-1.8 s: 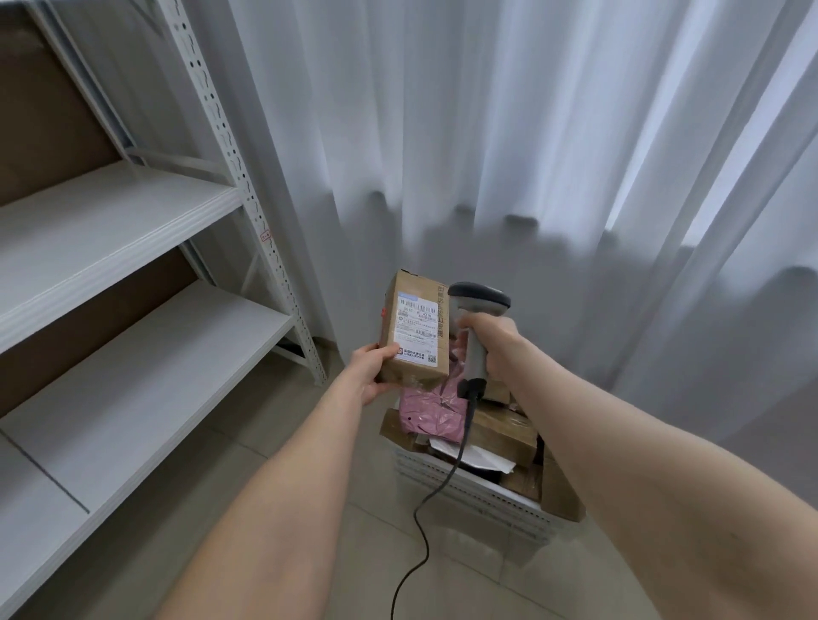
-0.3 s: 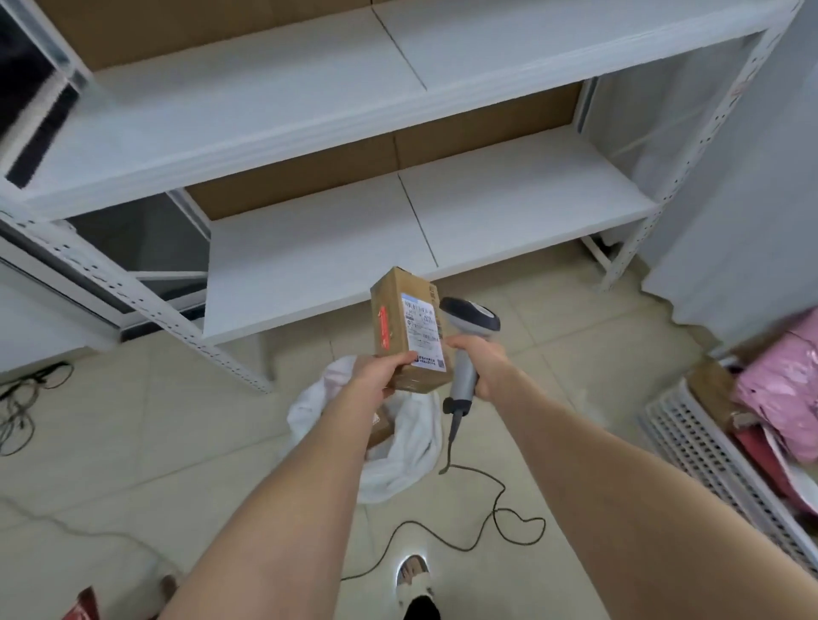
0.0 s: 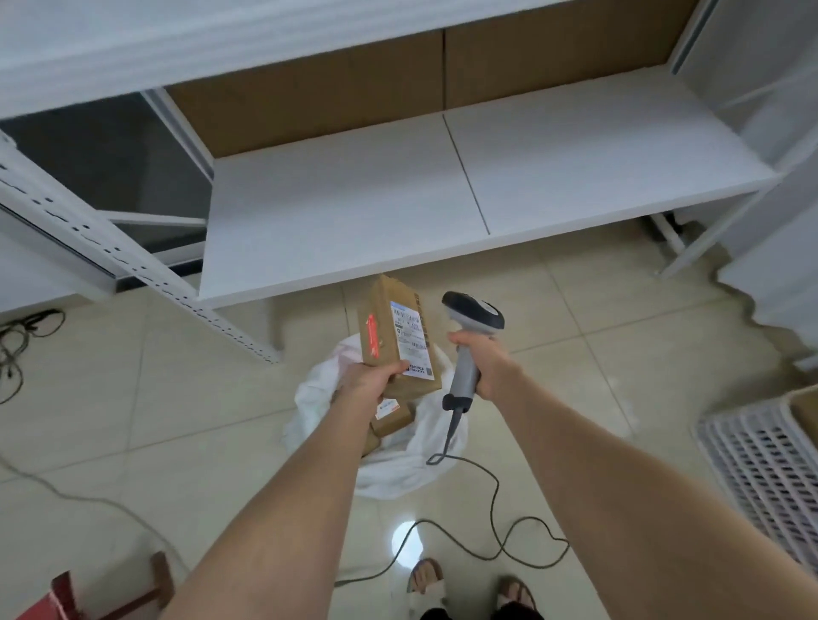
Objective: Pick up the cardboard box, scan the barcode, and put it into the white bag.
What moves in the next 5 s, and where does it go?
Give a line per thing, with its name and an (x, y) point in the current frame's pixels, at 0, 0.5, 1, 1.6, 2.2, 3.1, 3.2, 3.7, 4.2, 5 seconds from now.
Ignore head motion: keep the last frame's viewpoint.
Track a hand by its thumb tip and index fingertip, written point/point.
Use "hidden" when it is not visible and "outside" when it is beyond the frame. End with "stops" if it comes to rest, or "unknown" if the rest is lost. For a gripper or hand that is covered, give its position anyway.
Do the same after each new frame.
cardboard box with red sticker: (400, 336) (398, 389) (399, 376) (442, 383) (448, 380) (447, 394) (445, 396) (440, 399) (431, 401) (431, 401)
flat cardboard box with white label: (390, 414) (390, 414) (390, 414) (390, 414) (429, 416) (413, 400) (410, 401) (403, 401) (404, 408) (413, 427)
left hand: (410, 367)/(394, 370) (406, 392)/(385, 396) (414, 389)/(386, 382) (456, 398)/(443, 395) (446, 416)/(435, 387) (441, 413)/(430, 385) (443, 417)/(425, 388) (441, 424)/(433, 426) (437, 452)/(431, 442) (407, 447)/(418, 451)
right hand: (446, 340)/(452, 344) (426, 383)/(429, 385) (430, 388)/(435, 390) (456, 382)/(464, 383) (454, 379)/(467, 378) (458, 392)/(461, 392) (457, 393)/(461, 393) (451, 393)/(456, 396) (445, 403)/(447, 404) (438, 405)/(445, 407)

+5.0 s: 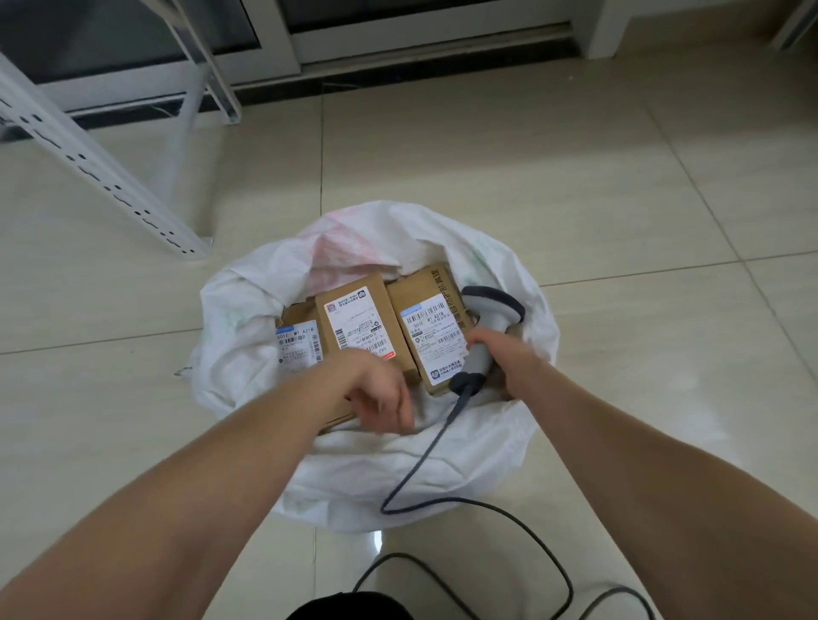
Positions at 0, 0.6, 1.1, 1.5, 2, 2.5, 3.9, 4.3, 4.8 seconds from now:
left hand: (385, 416)/(406, 428) (388, 341)/(366, 294) (425, 270)/(406, 243) unknown
right hand: (459, 341)/(471, 350) (461, 344)/(471, 352) (532, 328)/(544, 323) unknown

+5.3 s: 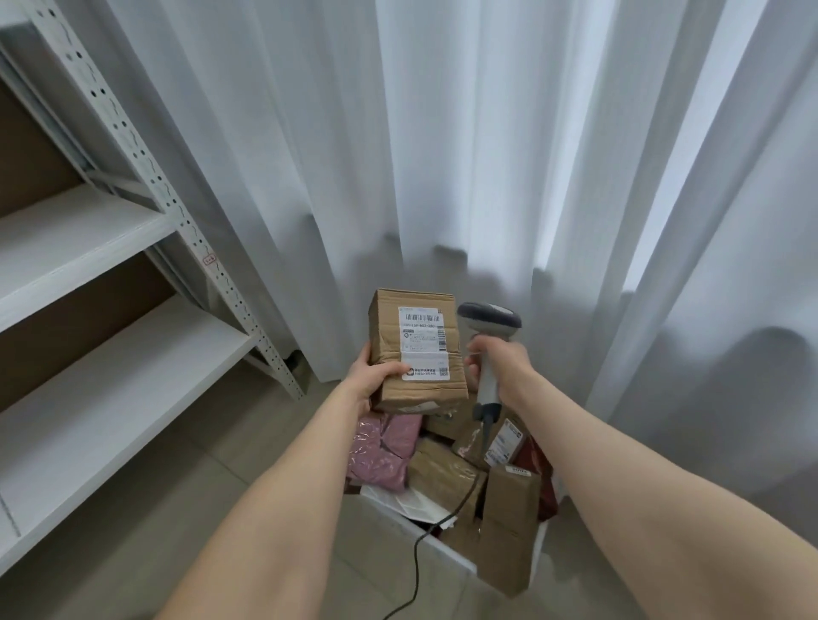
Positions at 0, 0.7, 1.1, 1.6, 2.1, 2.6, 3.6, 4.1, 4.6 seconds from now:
wide creased cardboard box: (418, 352) (404, 361) (399, 362) (369, 360) (255, 414) outside outside outside outside
left hand: (412, 369)/(391, 344) (401, 376)/(381, 350) (397, 376)/(376, 349) (368, 368)/(346, 362) (255, 423)/(230, 429) outside/(4, 614) outside outside outside
right hand: (468, 355)/(469, 350) (450, 345)/(449, 345) (442, 346)/(441, 346) (424, 354)/(429, 351) (297, 417)/(312, 407) (99, 567)/(120, 551) outside outside outside

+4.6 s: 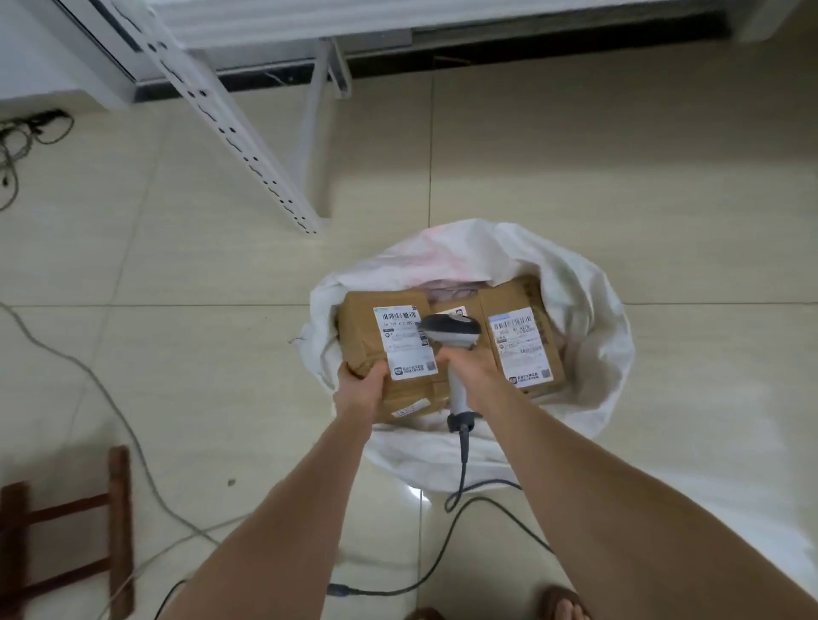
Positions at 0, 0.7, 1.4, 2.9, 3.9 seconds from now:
wide creased cardboard box: (390, 352) (358, 328) (358, 328) (358, 328) hidden
left hand: (387, 363)/(360, 362) (351, 363)/(352, 370) (307, 311)/(292, 298) (471, 301)/(467, 267) unknown
right hand: (435, 360)/(445, 359) (399, 325)/(411, 318) (378, 324)/(382, 319) (564, 295)/(572, 301) unknown

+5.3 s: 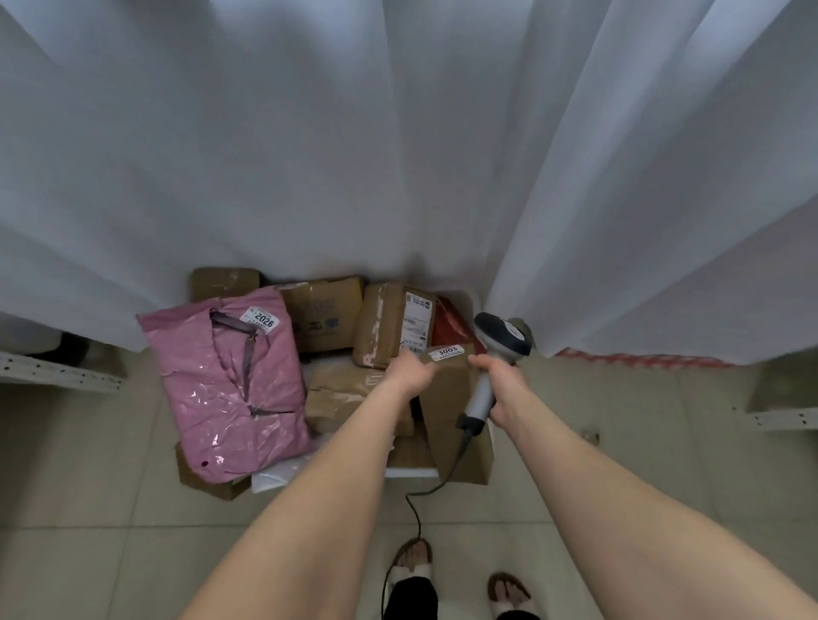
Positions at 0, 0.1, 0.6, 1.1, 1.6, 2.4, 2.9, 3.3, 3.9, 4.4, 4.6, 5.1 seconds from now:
long cardboard box labelled 3003: (451, 412) (454, 410) (484, 345) (550, 451) hidden hidden hidden hidden hidden hidden hidden hidden
left hand: (436, 362)/(410, 351) (438, 358)/(416, 351) (452, 293)/(439, 325) (325, 243)/(355, 292) unknown
right hand: (463, 362)/(474, 363) (459, 360)/(470, 359) (503, 322)/(508, 325) (468, 329)/(462, 301) outside unknown

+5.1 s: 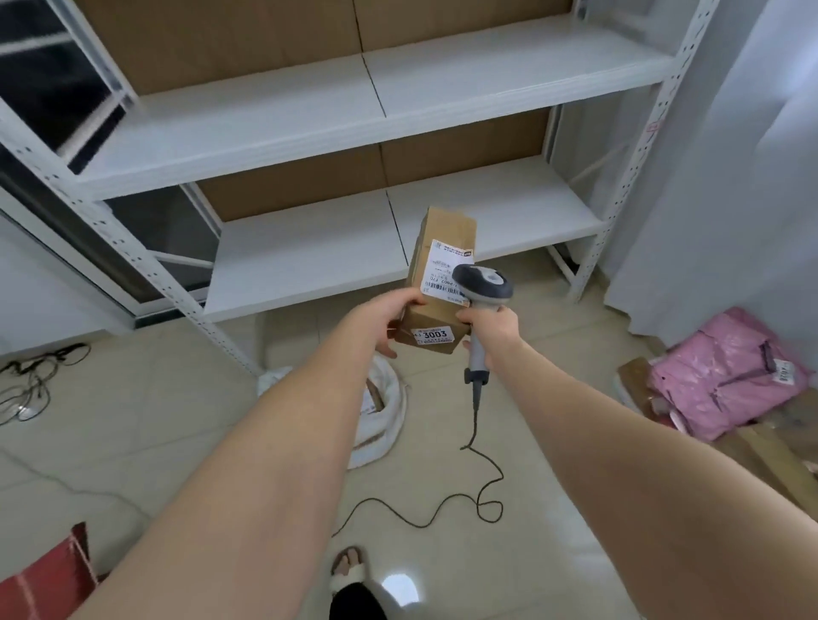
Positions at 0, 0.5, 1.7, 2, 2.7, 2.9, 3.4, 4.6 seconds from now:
long cardboard box labelled 3003: (437, 281) (303, 330) (316, 392) (305, 380) hidden hidden hidden hidden
taped oblong cardboard box: (769, 463) (769, 463) (769, 463) (769, 463) (769, 463) (769, 463) (769, 463) (791, 475)
left hand: (429, 302)/(419, 310) (302, 332)/(298, 347) (310, 419)/(312, 422) (308, 377)/(310, 378) (403, 280)/(402, 276) (483, 279)/(491, 271) (780, 373)/(773, 360) (797, 463)/(769, 447)
right hand: (456, 316)/(470, 313) (319, 343)/(326, 337) (328, 406)/(332, 403) (333, 383)/(333, 378) (427, 304)/(430, 308) (507, 316)/(511, 318) (814, 426)/outside outside

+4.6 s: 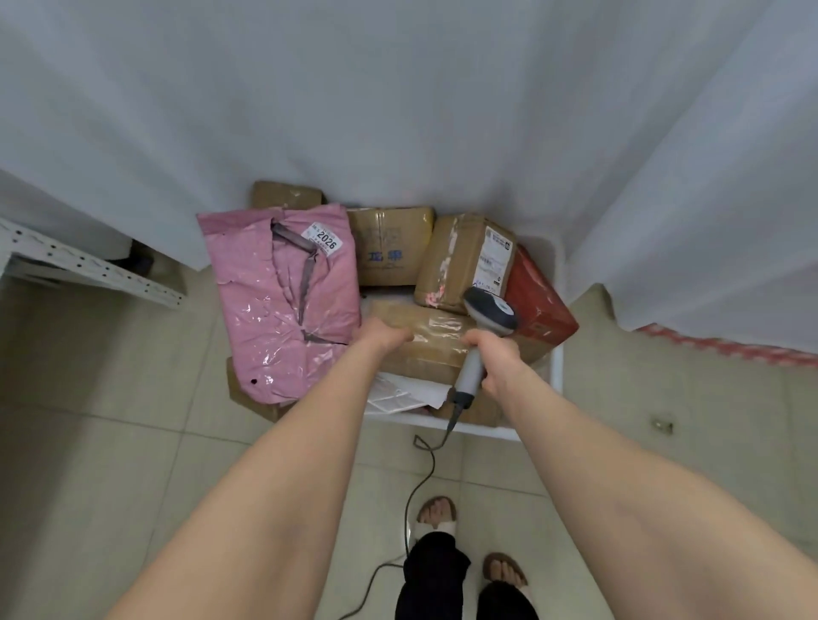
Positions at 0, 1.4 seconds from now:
taped oblong cardboard box: (424, 341) (154, 23)

